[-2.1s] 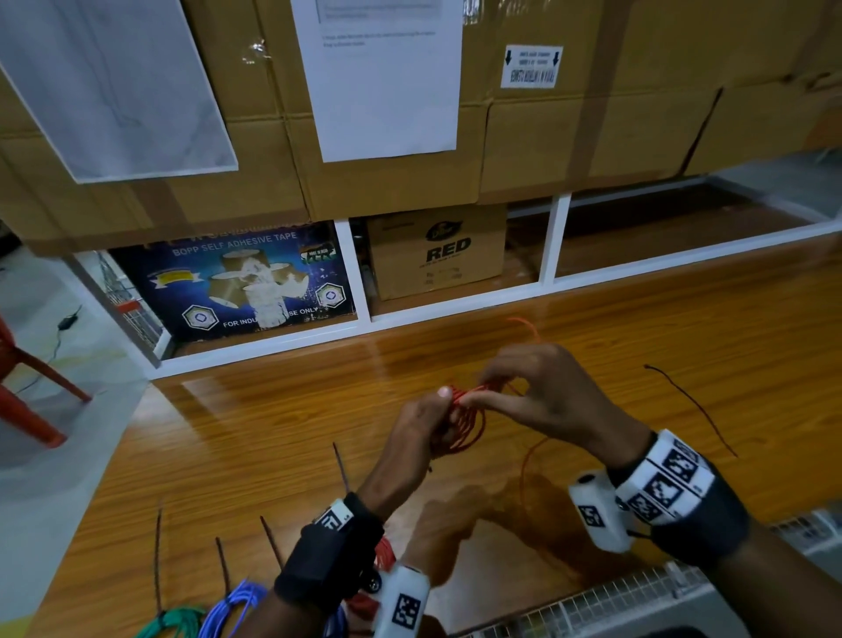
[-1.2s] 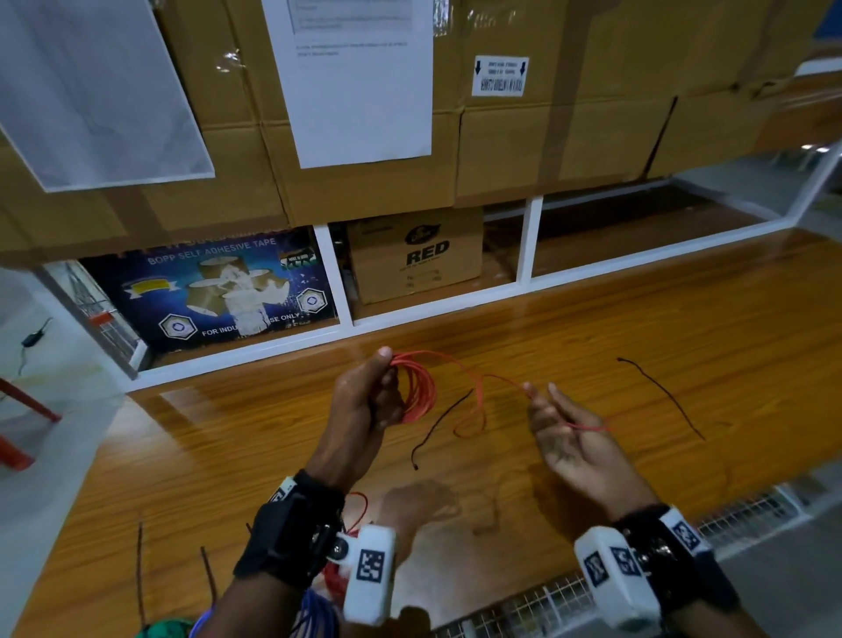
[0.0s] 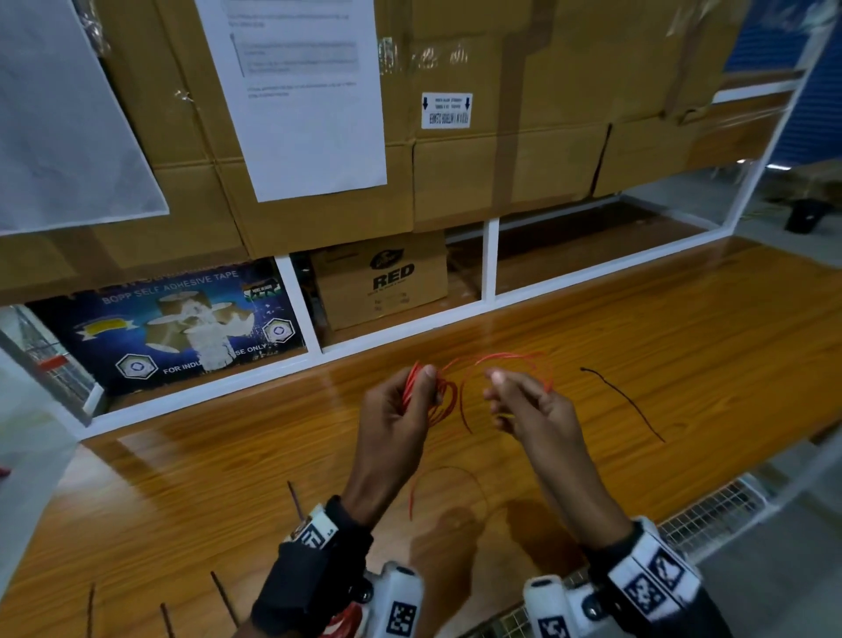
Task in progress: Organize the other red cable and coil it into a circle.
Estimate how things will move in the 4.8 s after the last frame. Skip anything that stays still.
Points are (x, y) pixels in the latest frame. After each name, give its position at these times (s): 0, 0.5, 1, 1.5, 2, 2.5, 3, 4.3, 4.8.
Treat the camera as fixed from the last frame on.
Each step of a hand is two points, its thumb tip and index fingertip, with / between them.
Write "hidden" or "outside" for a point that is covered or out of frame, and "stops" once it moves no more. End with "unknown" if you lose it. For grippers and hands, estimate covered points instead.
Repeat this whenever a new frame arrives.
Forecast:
red cable: (437, 395) (446, 407) (398, 390) (421, 378) (422, 398) (420, 380) (462, 407) (384, 401) (398, 397)
left hand: (434, 376)/(443, 407) (463, 414)/(459, 432) (419, 396)/(409, 412) (437, 387)/(440, 408) (425, 383)/(430, 405) (438, 379)/(433, 404) (458, 366)/(448, 414) (344, 382)/(358, 394) (378, 380)/(397, 405)
right hand: (502, 377)/(488, 374) (515, 373)/(509, 368) (516, 412)/(516, 404) (529, 418)/(513, 419) (486, 450)/(457, 430) (464, 448)/(445, 444) (494, 345)/(481, 366) (508, 408)/(501, 403) (410, 448)/(398, 445)

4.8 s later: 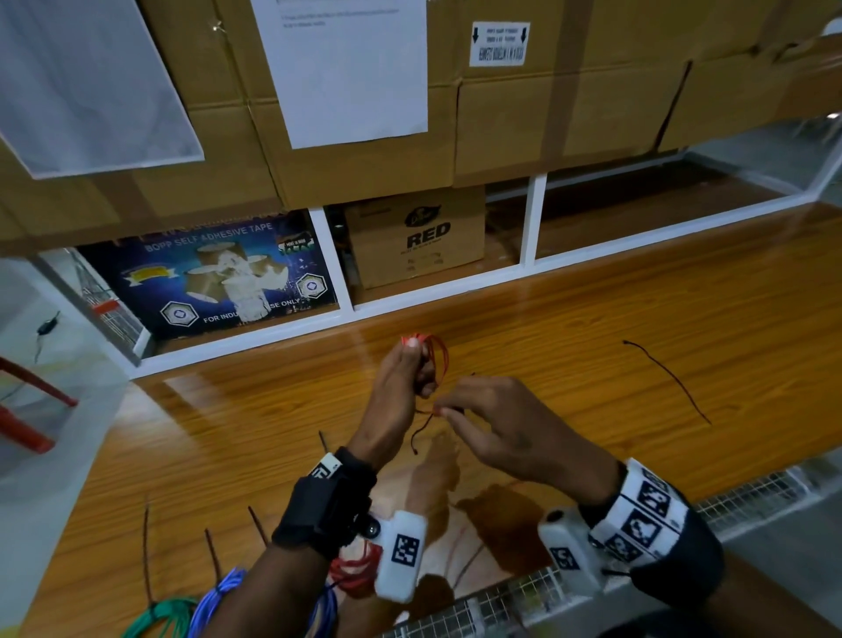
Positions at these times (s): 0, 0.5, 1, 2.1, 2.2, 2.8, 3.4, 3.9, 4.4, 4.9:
red cable: (432, 358) (460, 393) (464, 381) (369, 369) (383, 371) (450, 415) (405, 398) (445, 399) (452, 426) (465, 444)
left hand: (412, 339)/(430, 366) (425, 357)/(441, 394) (440, 361)/(460, 386) (336, 348)/(352, 360) (353, 348)/(371, 364) (419, 379)/(436, 419) (370, 372)/(381, 394) (421, 375)/(438, 415) (441, 381)/(458, 400) (464, 405)/(461, 422)
right hand: (442, 410)/(430, 406) (462, 346)/(451, 368) (472, 337)/(468, 389) (476, 447)/(468, 445) (455, 458)/(450, 462) (449, 382)/(458, 381) (490, 401)/(482, 394) (451, 482)/(437, 467) (451, 407)/(449, 393) (455, 419)/(449, 382)

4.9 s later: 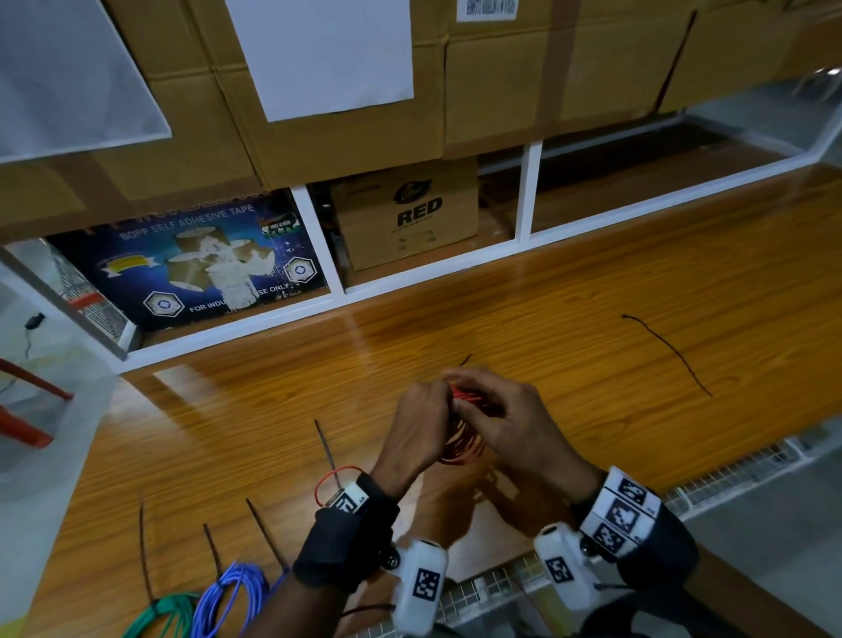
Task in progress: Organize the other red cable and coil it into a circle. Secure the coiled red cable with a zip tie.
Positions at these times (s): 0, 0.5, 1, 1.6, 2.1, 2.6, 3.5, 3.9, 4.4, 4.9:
red cable: (463, 429) (461, 421) (471, 419) (395, 423) (380, 416) (395, 396) (410, 419) (420, 439) (435, 427) (436, 428)
black zip tie: (466, 359) (466, 359) (466, 359) (421, 394) (408, 402) (393, 397) (390, 399) (413, 386) (418, 354) (429, 373)
left hand: (461, 389)/(458, 406) (443, 375)/(458, 403) (451, 377)/(462, 404) (367, 402)/(367, 416) (350, 394)/(360, 412) (370, 372)/(386, 404) (385, 388)/(399, 410) (392, 396)/(403, 412) (408, 392)/(419, 403) (414, 390)/(424, 402)
right hand: (453, 404)/(445, 366) (460, 385)/(453, 367) (474, 384)/(462, 376) (442, 391)/(432, 384) (424, 402)/(428, 407) (413, 399)/(418, 412) (412, 412)/(400, 404) (423, 407)/(404, 402) (431, 354)/(418, 324) (444, 345)/(435, 337)

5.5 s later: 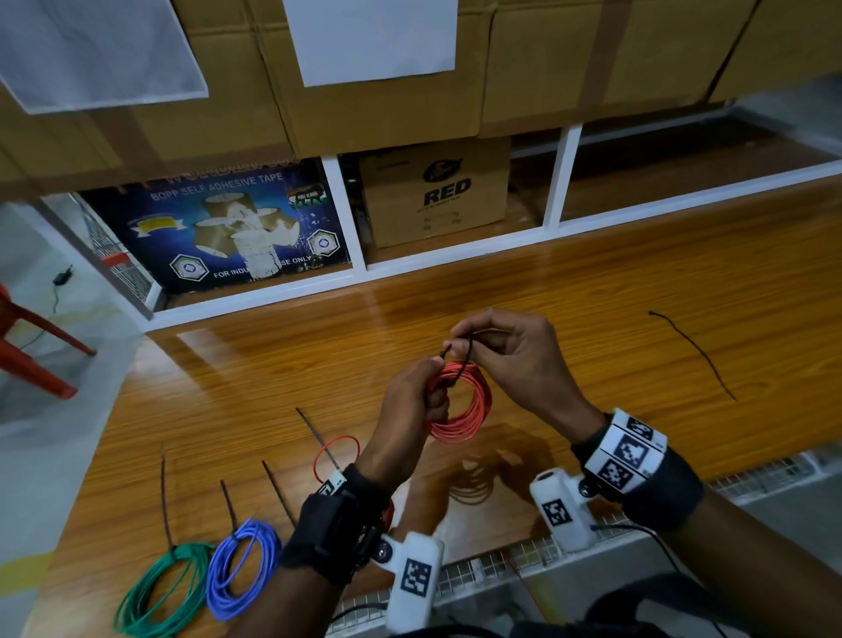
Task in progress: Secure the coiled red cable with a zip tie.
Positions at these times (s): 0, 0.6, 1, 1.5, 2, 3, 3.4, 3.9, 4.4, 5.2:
red cable: (460, 404) (462, 404) (462, 405) (462, 410) (460, 417) (469, 423) (474, 419) (474, 420) (456, 415) (457, 416)
black zip tie: (466, 358) (465, 361) (465, 363) (464, 369) (455, 368) (463, 357) (478, 340) (466, 340) (450, 343) (464, 339)
left hand: (437, 362)/(442, 378) (436, 362)/(445, 381) (438, 363)/(449, 380) (438, 362)/(451, 385) (442, 364)/(452, 399) (452, 374)/(464, 409) (456, 370)/(466, 405) (454, 368)/(461, 416) (439, 366)/(451, 403) (447, 376)/(449, 410)
right hand: (459, 348)/(457, 333) (464, 347)/(454, 335) (463, 350)/(453, 337) (466, 354)/(452, 345) (458, 359)/(446, 348) (470, 327)/(474, 313) (482, 319)/(502, 281) (459, 351)/(466, 308) (441, 372)/(448, 316) (451, 370)/(453, 366)

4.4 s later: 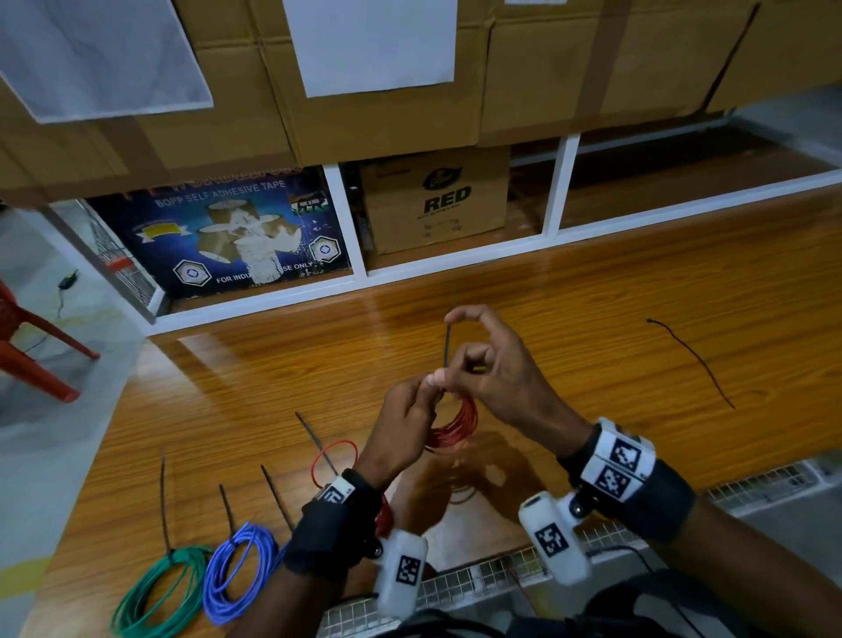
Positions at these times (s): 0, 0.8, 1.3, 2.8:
red cable: (453, 421) (453, 422) (456, 432) (444, 499)
black zip tie: (447, 349) (461, 345) (438, 351) (412, 430)
left hand: (437, 372)/(447, 408) (444, 382)/(446, 415) (438, 384)/(444, 418) (413, 478)/(417, 468)
right hand: (438, 378)/(445, 322) (449, 376)/(450, 372) (446, 389)/(437, 377) (444, 486)/(445, 480)

